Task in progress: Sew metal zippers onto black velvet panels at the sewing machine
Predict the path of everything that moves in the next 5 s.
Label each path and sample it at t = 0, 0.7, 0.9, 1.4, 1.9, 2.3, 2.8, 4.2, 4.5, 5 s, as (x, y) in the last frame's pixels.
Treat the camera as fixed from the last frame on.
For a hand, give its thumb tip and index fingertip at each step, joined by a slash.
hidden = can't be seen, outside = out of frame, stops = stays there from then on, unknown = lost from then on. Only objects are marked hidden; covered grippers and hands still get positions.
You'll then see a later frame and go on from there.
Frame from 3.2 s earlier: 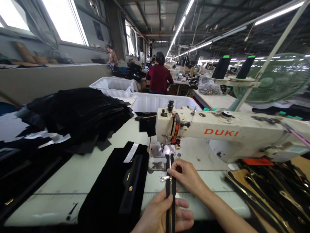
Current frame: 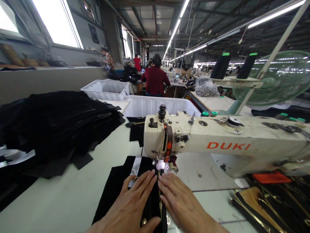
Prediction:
black zipper with gold metal teeth: (161, 204) (160, 197) (161, 197) (161, 194) (162, 221) (162, 220) (163, 224) (159, 190) (160, 194) (160, 195)
black velvet panel with leather trim and white label: (126, 197) (128, 194) (129, 193) (128, 194) (122, 216) (120, 227) (120, 225) (123, 190) (123, 182) (126, 184)
left hand: (157, 220)/(161, 176) (154, 223)/(159, 173) (156, 215)/(159, 169) (156, 214)/(159, 169) outside/(162, 196) outside/(148, 213) outside (146, 228)/(169, 220) (147, 225)/(167, 199) outside/(166, 198)
right hand: (162, 195)/(156, 182) (161, 188)/(156, 174) (161, 184)/(156, 169) (165, 184)/(157, 169) (177, 207)/(162, 186) outside outside (167, 192)/(154, 183) (170, 180)/(159, 170) (168, 176)/(164, 171)

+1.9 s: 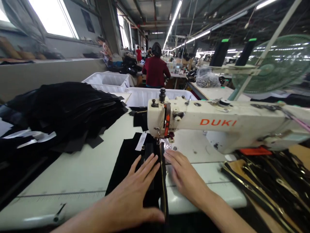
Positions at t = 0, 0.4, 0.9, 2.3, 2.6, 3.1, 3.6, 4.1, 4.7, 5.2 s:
black zipper with gold metal teeth: (163, 180) (163, 177) (164, 180) (161, 162) stops
black velvet panel with leather trim and white label: (133, 172) (133, 169) (132, 173) (132, 158) (132, 153) stops
left hand: (161, 209)/(163, 164) (141, 187)/(152, 172) (142, 208)/(164, 192) (151, 184)/(169, 177) (151, 181)/(167, 164) (156, 199)/(166, 165) (157, 200)/(166, 169) (155, 199)/(166, 168) (154, 200)/(167, 168) (154, 201)/(166, 168)
right hand: (175, 172)/(163, 157) (171, 212)/(159, 198) (167, 218)/(159, 205) (167, 164)/(156, 157) (169, 155)/(161, 147) (168, 153)/(165, 149) (169, 154)/(166, 149) (166, 147)/(166, 148) (166, 143)/(167, 145) (167, 148)/(163, 143)

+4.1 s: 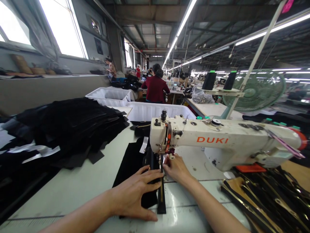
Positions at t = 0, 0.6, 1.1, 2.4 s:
black zipper with gold metal teeth: (161, 179) (161, 182) (161, 181) (160, 165)
black velvet panel with leather trim and white label: (136, 168) (135, 171) (136, 171) (138, 148)
left hand: (156, 222)/(166, 187) (155, 224)/(168, 187) (154, 225)/(167, 187) (154, 187)/(162, 163)
right hand: (166, 164)/(166, 165) (166, 160)/(166, 161) (167, 165)/(163, 159) (168, 172)/(158, 164)

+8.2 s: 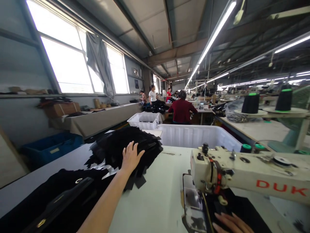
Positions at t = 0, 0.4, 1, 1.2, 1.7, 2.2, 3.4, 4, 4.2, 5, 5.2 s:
black zipper with gold metal teeth: hidden (212, 224) (209, 230) outside outside outside (212, 232) outside stops
black velvet panel with leather trim and white label: hidden (248, 224) outside outside outside outside outside outside outside stops
plain black velvet panel: (126, 144) (130, 143) (134, 145) (167, 213) (179, 225) (178, 220) (182, 213) (179, 218) stops
left hand: (142, 150)/(139, 144) (138, 149)/(137, 146) (145, 155)/(144, 154) (177, 214)/(177, 217) outside/(210, 221) outside/(210, 215) outside/(213, 209) outside/(208, 214) outside/(209, 212) (207, 232)/(207, 205) (208, 231)/(208, 204)

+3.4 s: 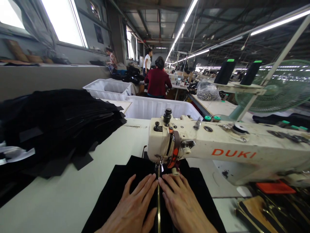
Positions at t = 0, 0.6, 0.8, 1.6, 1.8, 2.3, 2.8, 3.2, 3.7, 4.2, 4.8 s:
black zipper with gold metal teeth: (159, 201) (159, 202) (159, 201) (160, 200) (160, 199) (161, 209) (159, 213) (160, 202) (160, 190) (163, 201) (159, 211)
black velvet panel with leather trim and white label: (193, 197) (193, 198) (192, 196) (191, 194) (192, 192) (198, 210) (199, 217) (198, 213) (198, 206) (202, 218) (196, 219)
plain black velvet panel: (124, 196) (123, 198) (123, 196) (126, 194) (125, 194) (119, 222) (123, 232) (114, 212) (113, 216) (110, 218) outside
left hand: (153, 206)/(164, 181) (151, 206)/(160, 183) (153, 206)/(161, 181) (155, 198)/(161, 174) (157, 196)/(162, 173) outside/(160, 227) (138, 230)/(145, 205) outside/(152, 211) (150, 224)/(158, 219) outside/(141, 232) outside
right hand: (166, 191)/(156, 179) (168, 191)/(156, 179) (169, 191)/(157, 179) (167, 185)/(157, 172) (167, 183)/(158, 171) outside/(162, 210) outside outside/(159, 231) (167, 218)/(162, 221) outside outside

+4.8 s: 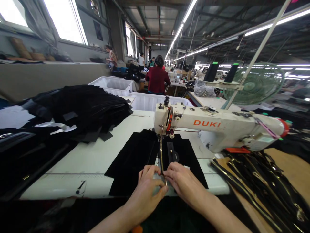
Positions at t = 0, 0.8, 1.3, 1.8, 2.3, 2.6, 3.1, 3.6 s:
black zipper with gold metal teeth: (161, 159) (163, 158) (163, 159) (163, 161) (162, 157) (161, 155) (162, 147) (161, 142)
black velvet panel with leather trim and white label: (183, 161) (185, 161) (185, 160) (184, 160) (184, 159) (184, 160) (182, 151) (181, 147)
plain black velvet panel: (133, 162) (141, 161) (139, 161) (139, 161) (139, 159) (140, 157) (142, 148) (143, 141)
left hand: (165, 190)/(165, 194) (147, 186)/(164, 175) (145, 190)/(165, 179) (151, 193)/(166, 180) (149, 197)/(165, 178) (150, 180)/(164, 176) (151, 176)/(163, 162) (153, 169)/(162, 152)
right hand: (167, 179)/(163, 182) (169, 182)/(159, 178) (168, 180)/(161, 173) (169, 183)/(163, 169) (164, 178)/(159, 174) (163, 176)/(160, 174) (163, 163)/(159, 162) (162, 154)/(158, 153)

